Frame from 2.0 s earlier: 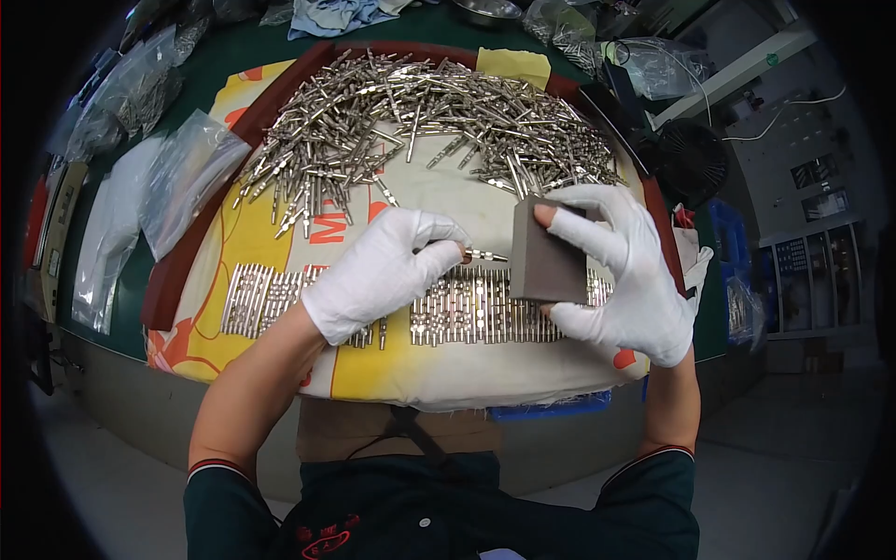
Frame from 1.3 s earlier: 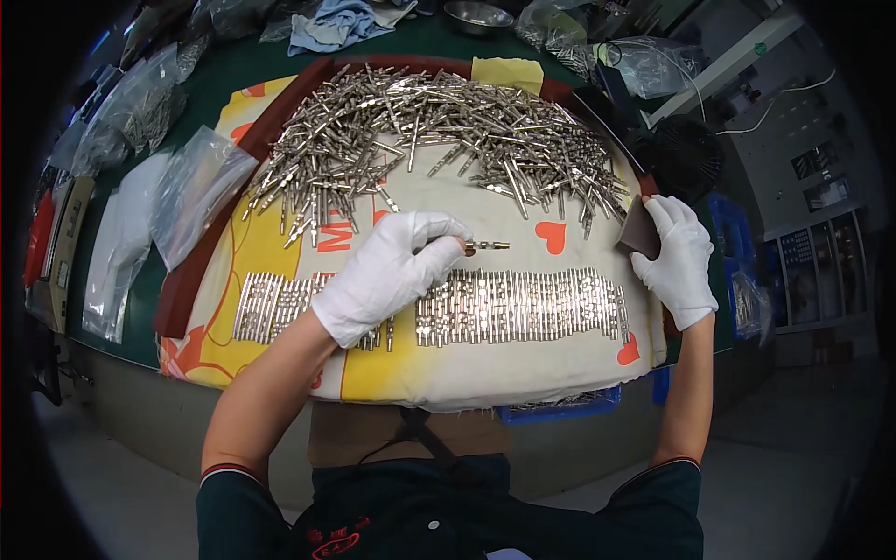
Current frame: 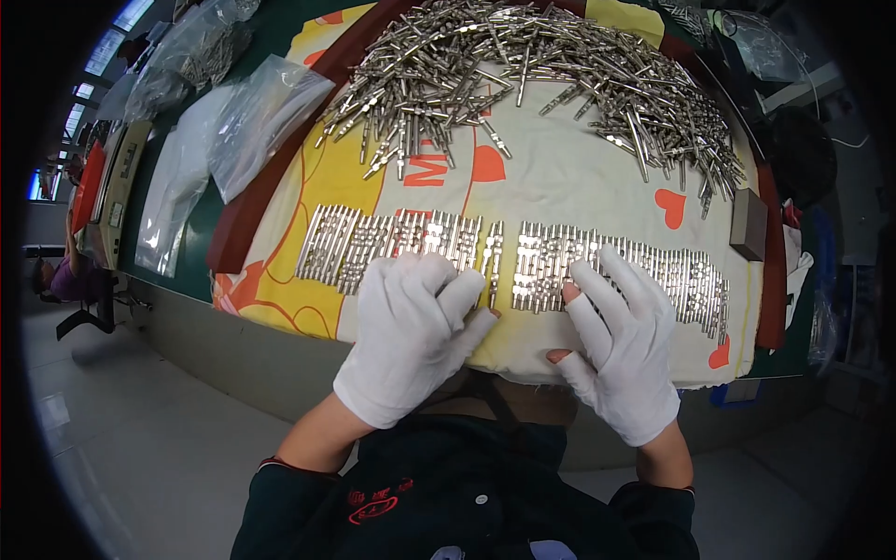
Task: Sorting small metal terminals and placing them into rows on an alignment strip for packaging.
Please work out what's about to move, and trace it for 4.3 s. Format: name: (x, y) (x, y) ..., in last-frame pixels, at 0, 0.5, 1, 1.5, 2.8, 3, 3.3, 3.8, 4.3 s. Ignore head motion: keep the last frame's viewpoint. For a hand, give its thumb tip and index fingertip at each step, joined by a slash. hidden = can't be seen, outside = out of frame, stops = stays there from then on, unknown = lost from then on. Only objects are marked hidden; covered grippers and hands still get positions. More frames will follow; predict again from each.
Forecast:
row of metal terminals: (521, 266) (515, 266) (515, 265) (516, 266) (533, 269) (533, 269) (534, 268) (538, 268) (541, 271)
left hand: (476, 319)/(471, 281) (447, 302)/(416, 260) (449, 303)/(423, 261) (454, 306)/(426, 264) (432, 295)/(416, 262) (432, 295)/(416, 262) (432, 293)/(417, 262) (431, 293)/(416, 260) (424, 296)/(411, 261)
right hand: (557, 359)/(572, 291) (523, 370)/(539, 292) (525, 367)/(543, 291) (550, 362)/(573, 304) (569, 370)/(599, 312) (558, 371)/(586, 312) (562, 369)/(588, 309) (608, 362)/(644, 316) (595, 367)/(629, 317)

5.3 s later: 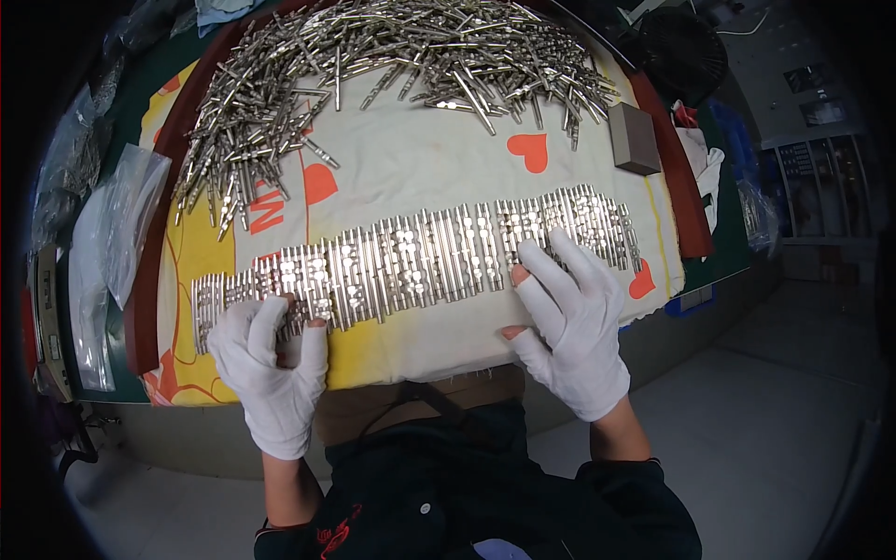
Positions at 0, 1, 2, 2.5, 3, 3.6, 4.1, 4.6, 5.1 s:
row of metal terminals: (417, 260) (417, 260) (431, 257) (434, 258) (441, 257) (440, 256) (445, 257) (455, 258) (452, 263)
right hand: (507, 336)/(520, 273) (502, 333)/(513, 268) (524, 321)/(548, 262) (575, 294)/(607, 246) (620, 287)/(644, 255) (609, 271)/(617, 251) (587, 285)/(609, 236) (581, 289)/(607, 232) (596, 283)/(606, 232)

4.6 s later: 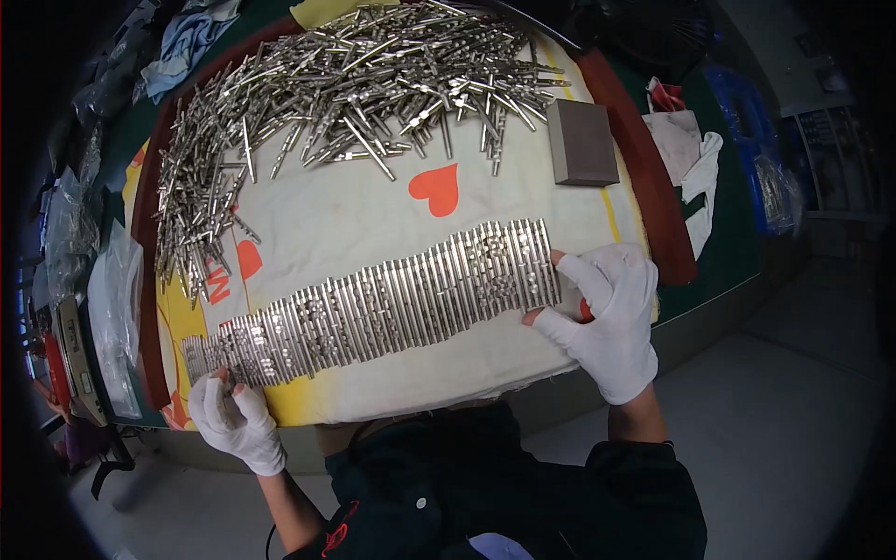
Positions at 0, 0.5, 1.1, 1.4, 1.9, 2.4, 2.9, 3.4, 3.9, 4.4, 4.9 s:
row of metal terminals: (381, 308) (379, 314) (354, 314) (354, 314) (354, 314) (354, 314) (387, 316) (392, 316) stops
left hand: (230, 386)/(211, 376) (225, 394)/(214, 385) (238, 383)/(223, 377) (243, 381)/(227, 376) (247, 381)/(228, 376) (320, 416)/(293, 342) (445, 370)/(518, 255) (460, 363)/(536, 256) (480, 349)/(550, 247) unknown
right hand: (528, 325)/(554, 262) (549, 316)/(554, 261) outside outside unknown

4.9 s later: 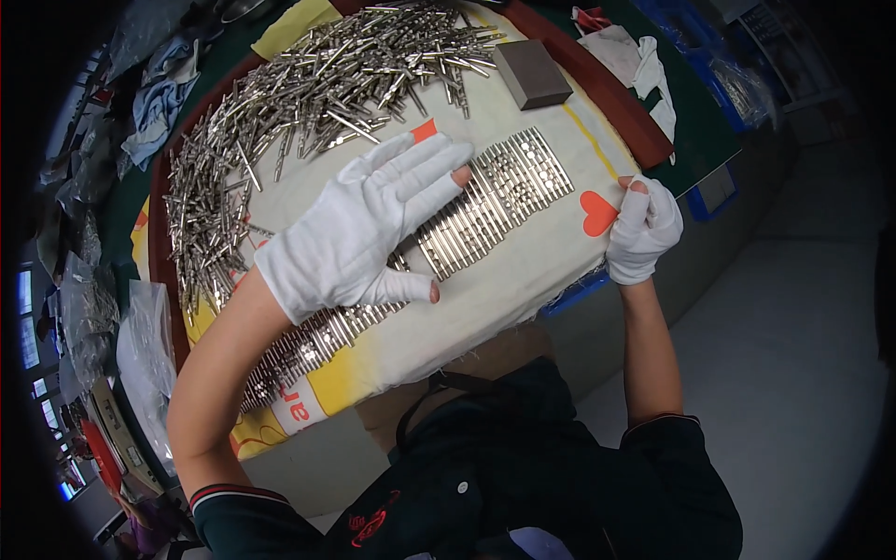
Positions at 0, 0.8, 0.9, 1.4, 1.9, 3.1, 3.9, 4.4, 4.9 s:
row of metal terminals: (413, 259) (384, 281) (385, 282) (387, 279) (329, 310) (326, 314) (330, 308) (299, 338) (302, 329)
left hand: (437, 308)/(466, 168) (375, 361)/(395, 230) (386, 353)/(404, 223) (413, 330)/(430, 207) (328, 362)/(297, 230) (328, 417)/(291, 323) (348, 410)/(309, 310) (288, 440)/(217, 373) (301, 435)/(232, 374)
right hand: (627, 182)/(615, 183) (639, 175)/(626, 174) (640, 175)/(626, 173) (642, 171)/(627, 169) (648, 169)/(632, 165) (657, 159)/(642, 155) (658, 161)/(642, 155) (664, 160)/(654, 150) (666, 154)/(654, 145)

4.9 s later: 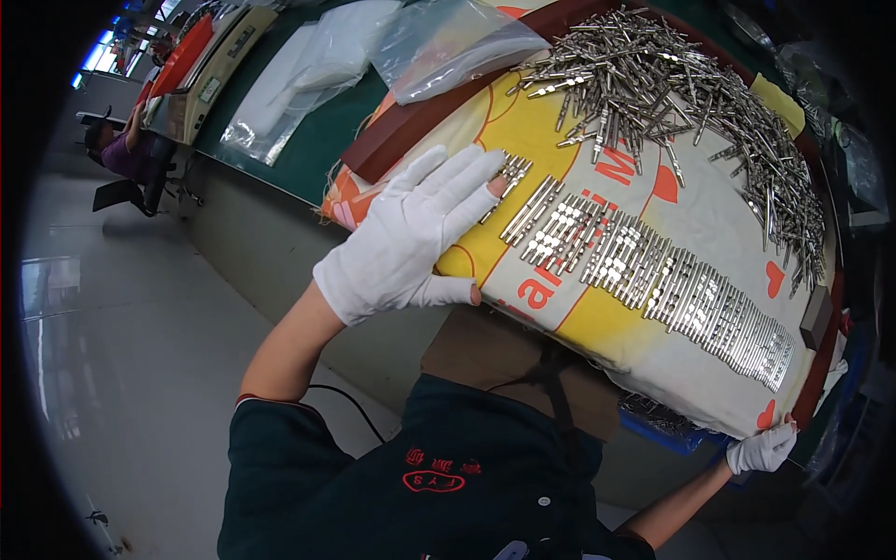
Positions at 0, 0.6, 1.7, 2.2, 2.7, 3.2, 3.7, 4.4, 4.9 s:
row of metal terminals: (648, 269) (657, 276) (668, 287) (655, 274) (643, 267) (652, 276) stops
left hand: (485, 308)/(498, 180) (537, 370)/(579, 241) (580, 319)/(614, 207) (502, 261)/(510, 191) (483, 251)/(481, 213) (474, 230)/(472, 199) (474, 238)/(491, 205) (462, 213)/(499, 180) (443, 210)/(490, 178)
right hand: (788, 428)/(786, 416) (787, 431)/(786, 418) (782, 435)/(782, 424) (786, 427)/(782, 416) (792, 420)/(787, 410) (793, 413)/(787, 404) (790, 418)/(784, 407) (787, 428)/(785, 416) (662, 380)/(684, 340)

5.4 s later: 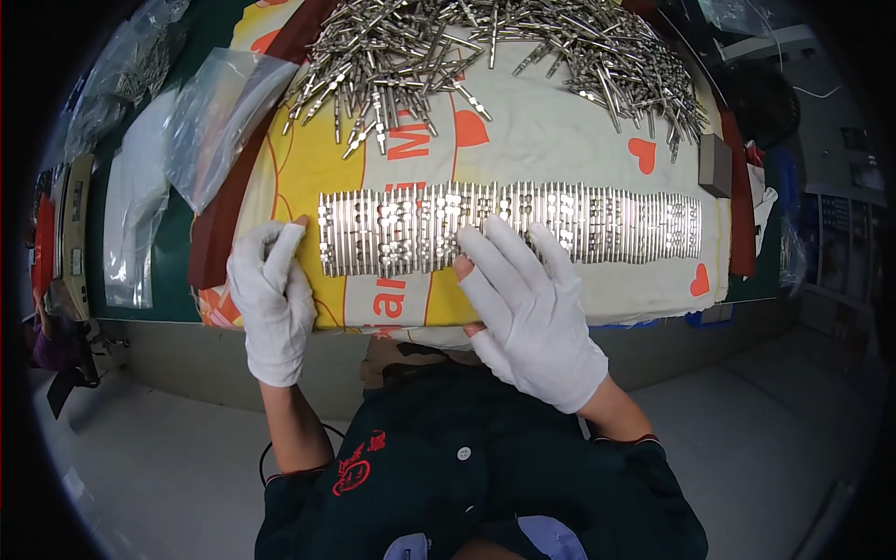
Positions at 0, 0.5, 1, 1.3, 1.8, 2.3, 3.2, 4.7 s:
left hand: (280, 265)/(295, 223) (277, 261)/(294, 221) (276, 260)/(292, 224) (276, 258)/(291, 222) (276, 258)/(291, 222) (279, 259)/(290, 224) (291, 257)/(298, 220) (303, 262)/(301, 237)
right hand: (474, 334)/(464, 266) (422, 332)/(417, 266) (391, 343)/(386, 259) (417, 343)/(421, 256) (409, 340)/(411, 255) (429, 346)/(422, 266) (548, 263)/(514, 226) (512, 250)/(481, 226)

